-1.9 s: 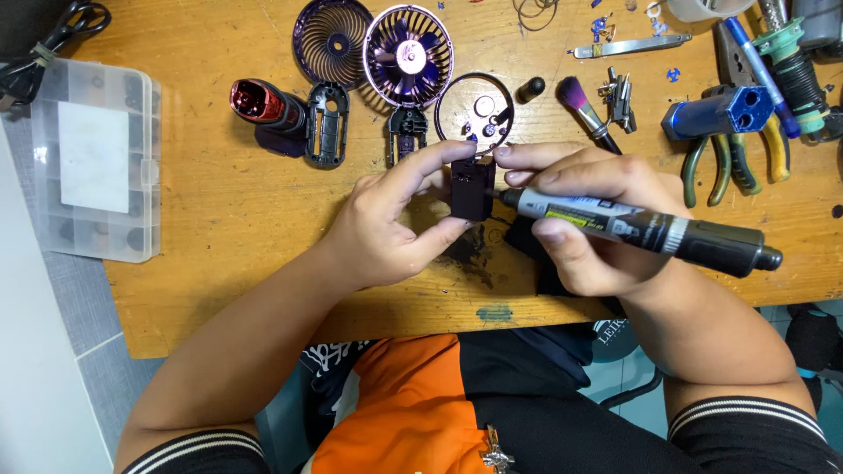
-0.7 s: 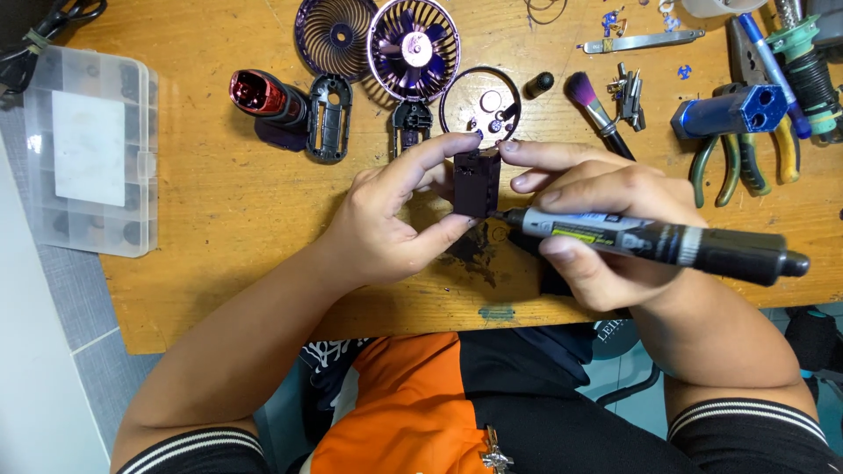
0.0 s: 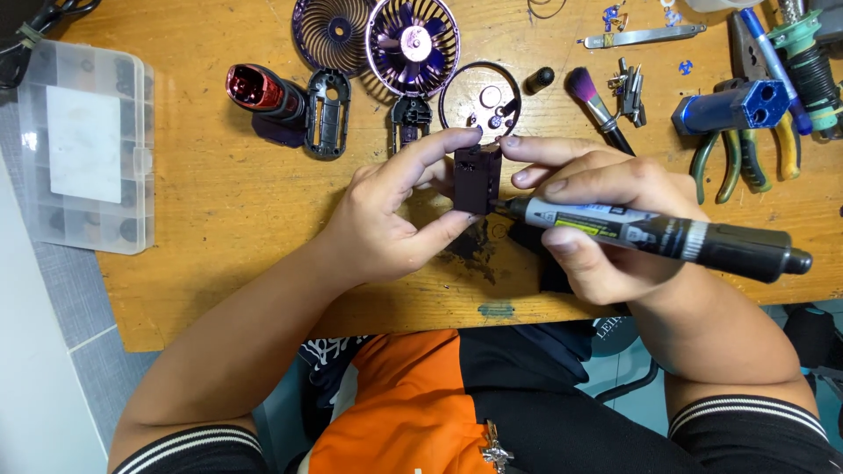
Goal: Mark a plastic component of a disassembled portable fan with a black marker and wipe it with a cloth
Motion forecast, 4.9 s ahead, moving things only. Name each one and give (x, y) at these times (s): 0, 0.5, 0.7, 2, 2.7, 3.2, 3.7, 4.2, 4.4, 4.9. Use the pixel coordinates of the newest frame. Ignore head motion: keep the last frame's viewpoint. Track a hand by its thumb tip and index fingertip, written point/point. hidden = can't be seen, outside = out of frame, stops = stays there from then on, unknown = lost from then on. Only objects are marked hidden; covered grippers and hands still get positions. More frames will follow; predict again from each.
black marker with grey label: (655, 234) (664, 235) (659, 243) (649, 246) (615, 172) (591, 201) (569, 222) (639, 238) (627, 267) (612, 269)
dark purple rectangular plastic fan component: (477, 179) (479, 182) (477, 181) (479, 181) (488, 199) (500, 194) (481, 203) (456, 180) (456, 177) (465, 187)
left hand: (472, 214)/(470, 136) (473, 217)/(474, 139) (471, 216)/(473, 136) (472, 218)/(474, 137) (471, 228)/(484, 153) (489, 259)/(463, 104) (471, 224)/(475, 170) (461, 194)/(437, 157) (454, 195)/(437, 154) (452, 202)/(445, 168)
right hand: (555, 234)/(555, 199) (561, 233)/(556, 192) (554, 241)/(556, 206) (546, 242)/(552, 216) (535, 193)/(550, 126) (517, 221)/(560, 168) (495, 229)/(540, 191) (574, 223)/(578, 166) (548, 244)/(547, 213) (527, 252)/(539, 213)

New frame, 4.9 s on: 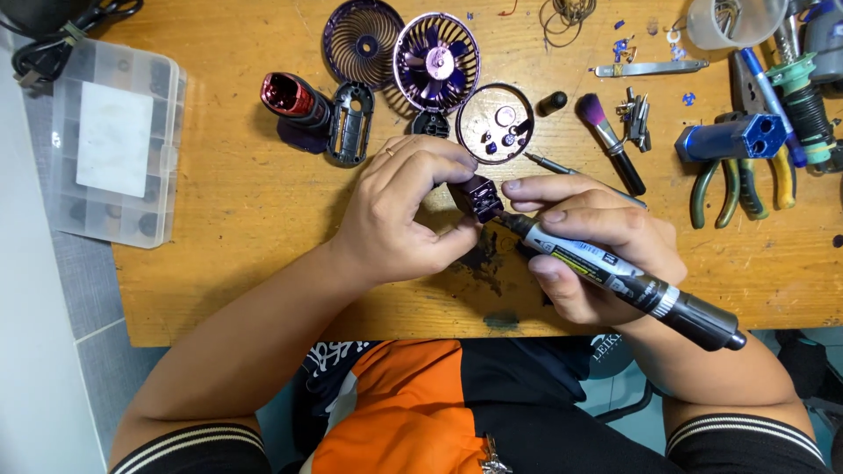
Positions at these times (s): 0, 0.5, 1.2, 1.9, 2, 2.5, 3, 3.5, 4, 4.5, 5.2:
black marker with grey label: (619, 279) (621, 276) (623, 269) (619, 270) (626, 274) (624, 271) (621, 267) (626, 266) (632, 266) (633, 268) (623, 263)
right hand: (538, 259)/(551, 224) (535, 261)/(542, 228) (530, 255)/(540, 222) (525, 256)/(535, 226) (529, 259)/(537, 231) (526, 259)/(535, 231) (523, 258)/(533, 225) (525, 254)/(536, 221) (530, 255)/(541, 219) (531, 258)/(541, 226) (522, 261)/(528, 224)

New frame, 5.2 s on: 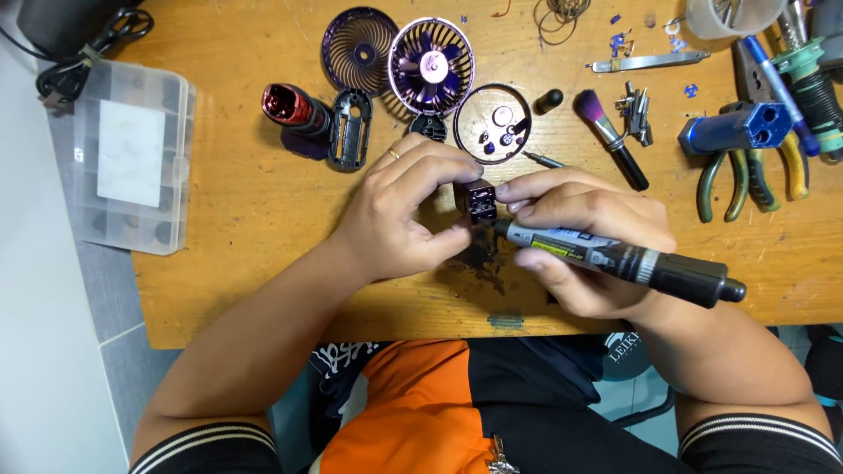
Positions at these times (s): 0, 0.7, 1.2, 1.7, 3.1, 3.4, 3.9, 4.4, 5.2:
black marker with grey label: (616, 258) (621, 258) (619, 262) (621, 261) (630, 258) (630, 257) (636, 254) (630, 266) (616, 266)
right hand: (517, 258)/(523, 222) (521, 258)/(528, 224) (518, 265)/(522, 230) (521, 260)/(528, 227) (528, 256)/(536, 224) (528, 257)/(536, 225) (535, 251)/(542, 217) (524, 256)/(537, 228) (518, 259)/(524, 224)

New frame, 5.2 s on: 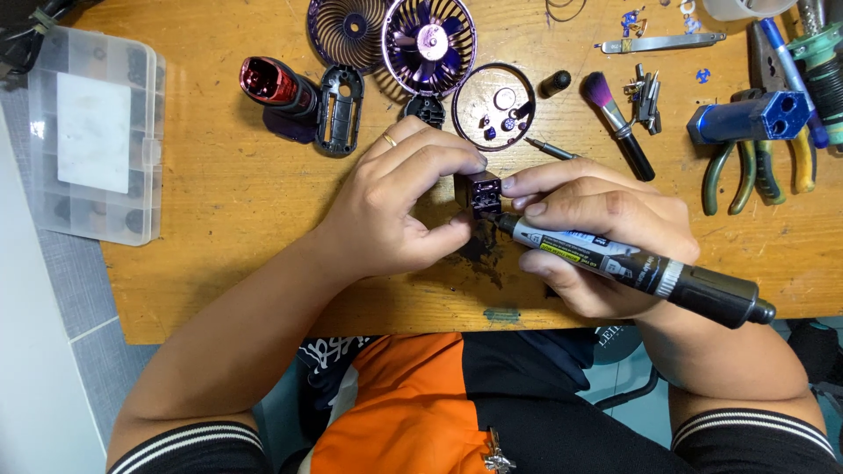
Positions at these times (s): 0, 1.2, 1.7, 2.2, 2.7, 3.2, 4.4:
black marker with grey label: (632, 267) (661, 261) (653, 260) (661, 261) (659, 257) (670, 262) (687, 244)
dark purple rectangular plastic fan component: (481, 195) (479, 197) (480, 197) (480, 198) (480, 199) (480, 200) (487, 216)
left hand: (471, 202)/(475, 166) (472, 206)/(477, 168) (474, 205)/(477, 168) (474, 207)/(475, 170) (477, 207)/(478, 171) (478, 209)/(479, 172) (485, 221)/(489, 182)
right hand: (525, 257)/(531, 219) (551, 255)/(556, 221) (543, 246)/(552, 214) (557, 251)/(554, 222) (555, 241)/(559, 213) (562, 254)/(558, 224) (576, 242)/(577, 214)

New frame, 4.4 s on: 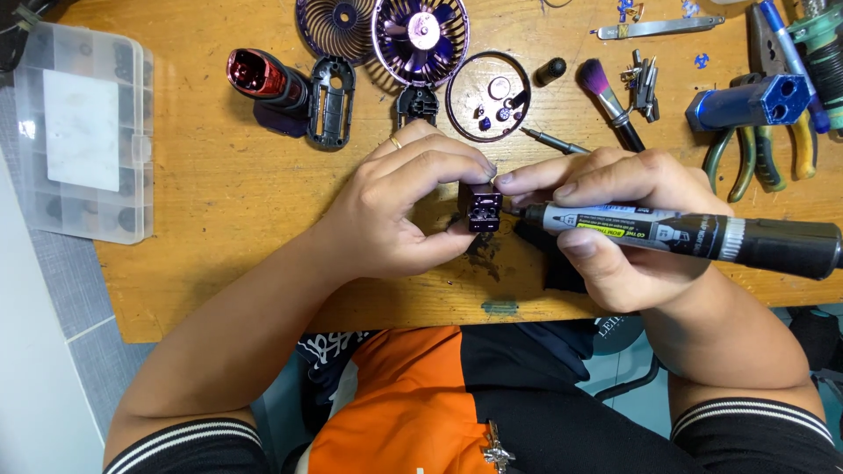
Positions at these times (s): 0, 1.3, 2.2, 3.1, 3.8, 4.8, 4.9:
black marker with grey label: (685, 233) (685, 236) (682, 231) (674, 241) (668, 248) (680, 236) (680, 236)

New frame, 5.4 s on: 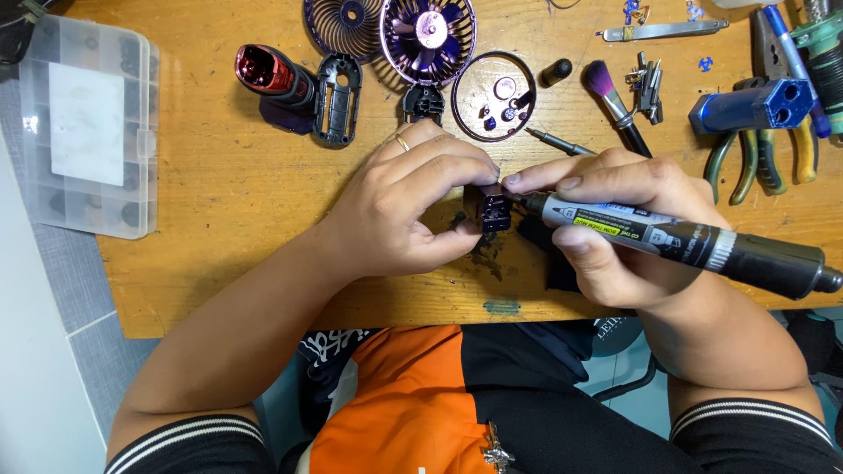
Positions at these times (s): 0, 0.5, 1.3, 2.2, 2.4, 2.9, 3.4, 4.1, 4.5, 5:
black marker with grey label: (677, 241) (674, 243) (675, 246) (677, 248) (676, 250) (674, 248) (676, 250) (667, 249) stops
right hand: (569, 229)/(576, 198) (563, 228)/(574, 198) (559, 228)/(568, 203) (562, 233)/(568, 207) (563, 233)/(568, 206) (565, 235)/(571, 203) (566, 238)/(569, 202) (559, 239)/(566, 204) (553, 247)/(561, 210) (556, 244)/(558, 206)

